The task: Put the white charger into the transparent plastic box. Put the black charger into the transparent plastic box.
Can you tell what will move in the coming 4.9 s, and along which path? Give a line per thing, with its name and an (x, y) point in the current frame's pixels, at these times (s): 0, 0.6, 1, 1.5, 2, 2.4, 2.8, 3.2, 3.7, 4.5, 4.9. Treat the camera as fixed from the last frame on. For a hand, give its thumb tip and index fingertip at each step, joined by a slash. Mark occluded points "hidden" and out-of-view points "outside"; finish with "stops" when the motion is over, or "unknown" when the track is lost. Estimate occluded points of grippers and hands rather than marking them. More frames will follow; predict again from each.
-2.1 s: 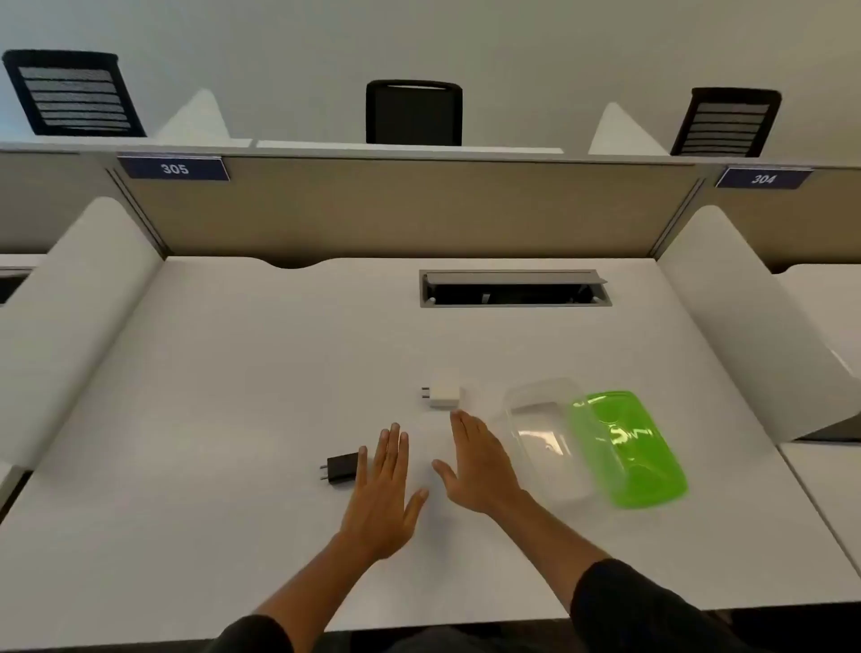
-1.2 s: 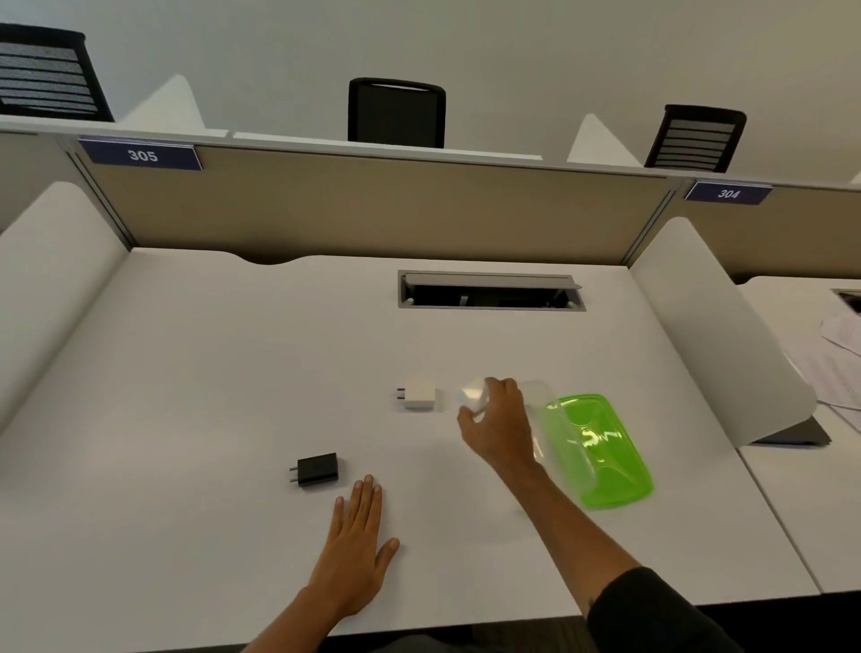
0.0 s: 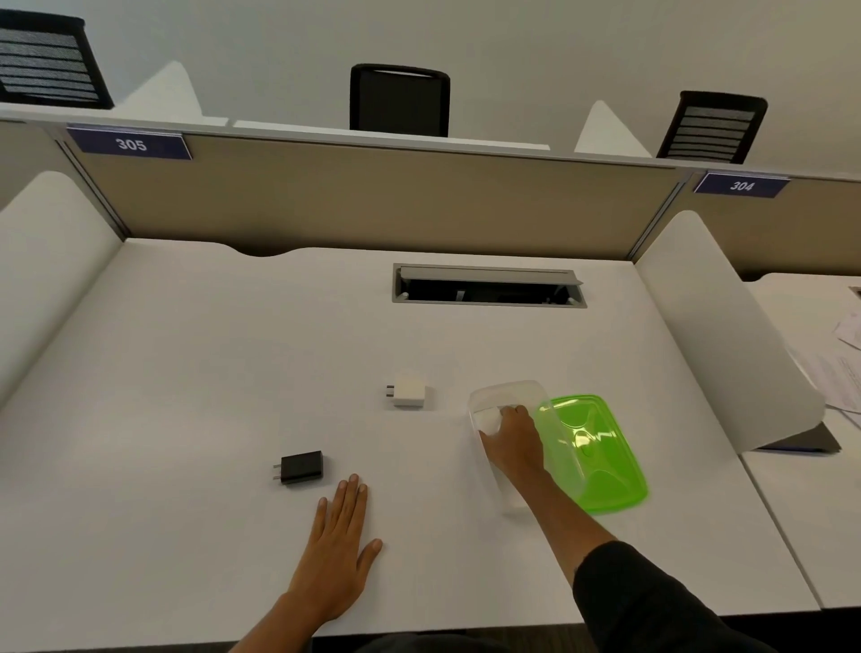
white charger with metal prongs: (408, 392) (408, 392) (400, 391) (415, 355) (511, 399) (520, 443) (518, 452) (517, 452) (507, 441) stops
black charger: (300, 467) (300, 467) (300, 467) (300, 467) (300, 467) (300, 467) (300, 467) (300, 467) (300, 467) (288, 471) (369, 400)
right hand: (477, 427)/(503, 413) (449, 388)/(458, 374) (407, 405)/(409, 378) (418, 373)/(424, 347) (513, 421)/(513, 389) (532, 460)/(520, 431) (542, 456)/(526, 435) (541, 449)/(523, 424) (372, 435)/(376, 408) (315, 489)/(308, 462) (373, 416)/(386, 400)

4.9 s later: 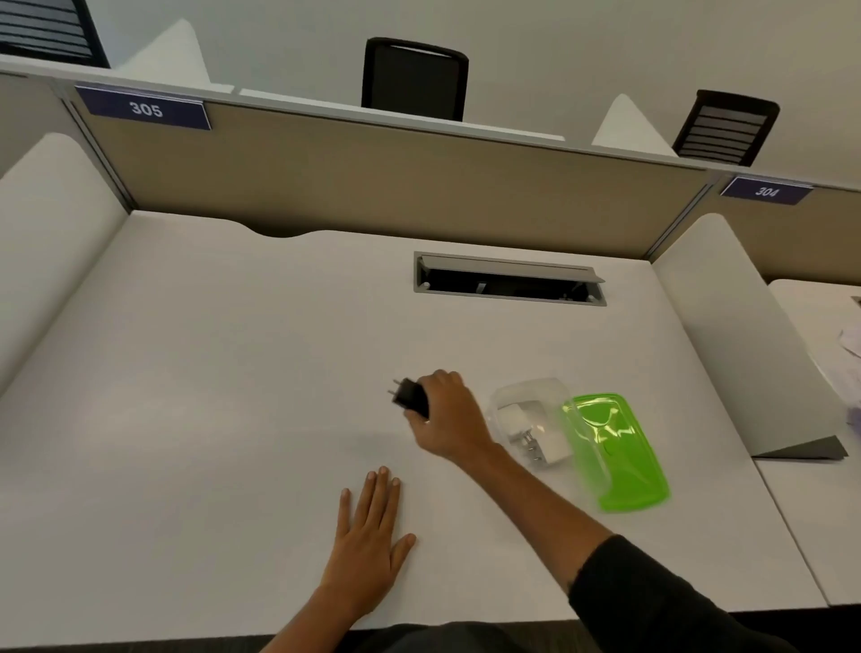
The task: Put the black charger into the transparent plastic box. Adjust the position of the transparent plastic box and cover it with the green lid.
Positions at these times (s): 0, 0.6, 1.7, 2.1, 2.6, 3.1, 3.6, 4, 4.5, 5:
black charger: (412, 396) (543, 445) (532, 479) (531, 477) (455, 457) stops
transparent plastic box: (546, 439) (546, 439) (546, 439) (546, 439) (546, 439) (549, 440) (508, 428) (451, 433) (438, 439) (440, 449)
left hand: (411, 536)/(393, 486) (409, 535)/(391, 484) (411, 535)/(391, 482) (418, 523)/(396, 471) (497, 423)/(473, 399) (497, 410)/(493, 393) (458, 425)/(441, 407) (405, 457)/(379, 440) (391, 466)/(367, 452) (371, 459)/(360, 450)
right hand: (408, 410)/(420, 394) (537, 466)/(558, 452) (527, 474)/(529, 448) (530, 458)/(551, 460) (576, 471)/(596, 447) (594, 485)/(598, 480) (570, 438)/(561, 431) (511, 414)/(501, 394) (495, 407)/(486, 387) (558, 467)/(559, 443)

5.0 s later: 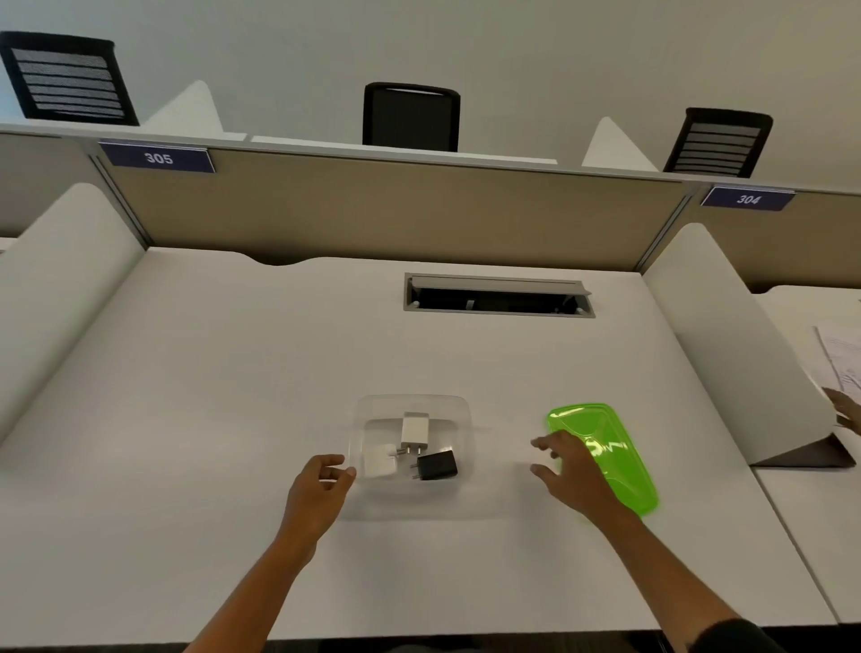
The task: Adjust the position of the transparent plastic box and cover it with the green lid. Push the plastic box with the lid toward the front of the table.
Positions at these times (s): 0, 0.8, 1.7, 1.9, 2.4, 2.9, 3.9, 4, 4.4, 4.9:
green plastic lid: (604, 456) (602, 451) (442, 401) (426, 423) (419, 433) (415, 437) stops
left hand: (351, 467)/(342, 459) (351, 466)/(346, 457) (386, 428)/(372, 396) (372, 436)/(357, 411) (375, 442)/(360, 413) (368, 440)/(351, 412) (361, 406)/(358, 401) (360, 405)/(358, 403) (357, 406)/(351, 405) (364, 463)/(353, 464)
right hand: (537, 475)/(539, 451) (604, 513)/(600, 507) (511, 363)/(503, 357) (481, 388)/(481, 380) (461, 408)/(473, 402) (455, 411)/(469, 404) (454, 413)/(468, 409) (454, 412)/(470, 405) (454, 414)/(467, 403) (463, 462)/(471, 466)

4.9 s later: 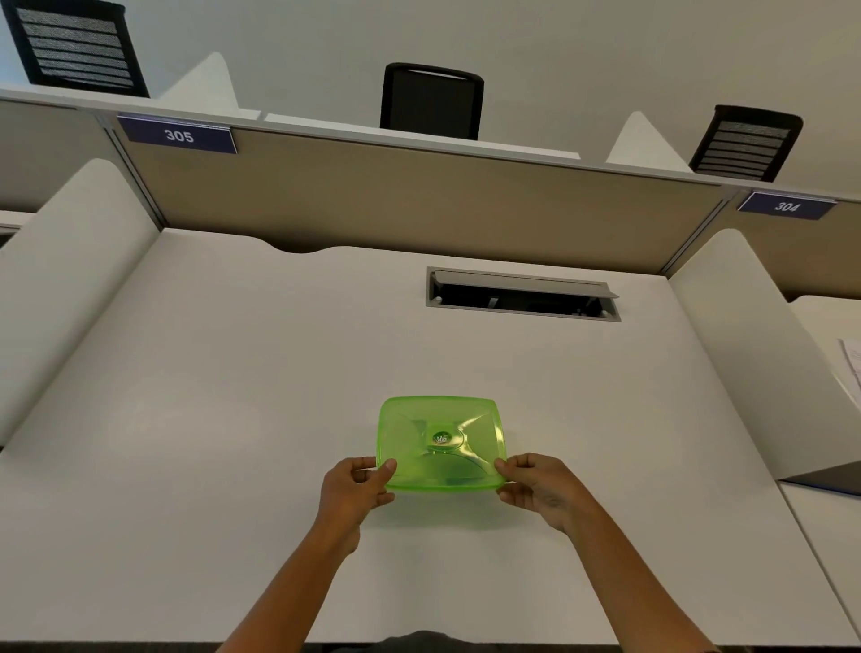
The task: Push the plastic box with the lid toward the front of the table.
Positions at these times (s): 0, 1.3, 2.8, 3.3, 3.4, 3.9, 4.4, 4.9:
transparent plastic box: (440, 455) (442, 455) (430, 436) (433, 433) (433, 433) (433, 432) (434, 429) (442, 393)
green plastic lid: (441, 443) (443, 442) (430, 423) (434, 421) (434, 421) (434, 419) (435, 417) (442, 383)
left hand: (392, 466)/(379, 465) (393, 463)/(381, 466) (379, 434)/(361, 441) (383, 435)/(372, 443) (383, 435)/(373, 442) (382, 437)/(373, 438) (382, 440)/(375, 439) (395, 408)/(383, 406)
right hand: (494, 470)/(499, 472) (493, 468)/(502, 470) (482, 472)/(491, 464) (481, 459)/(491, 462) (480, 459)/(492, 461) (481, 457)/(488, 459) (481, 454)/(489, 454) (489, 418)/(494, 411)

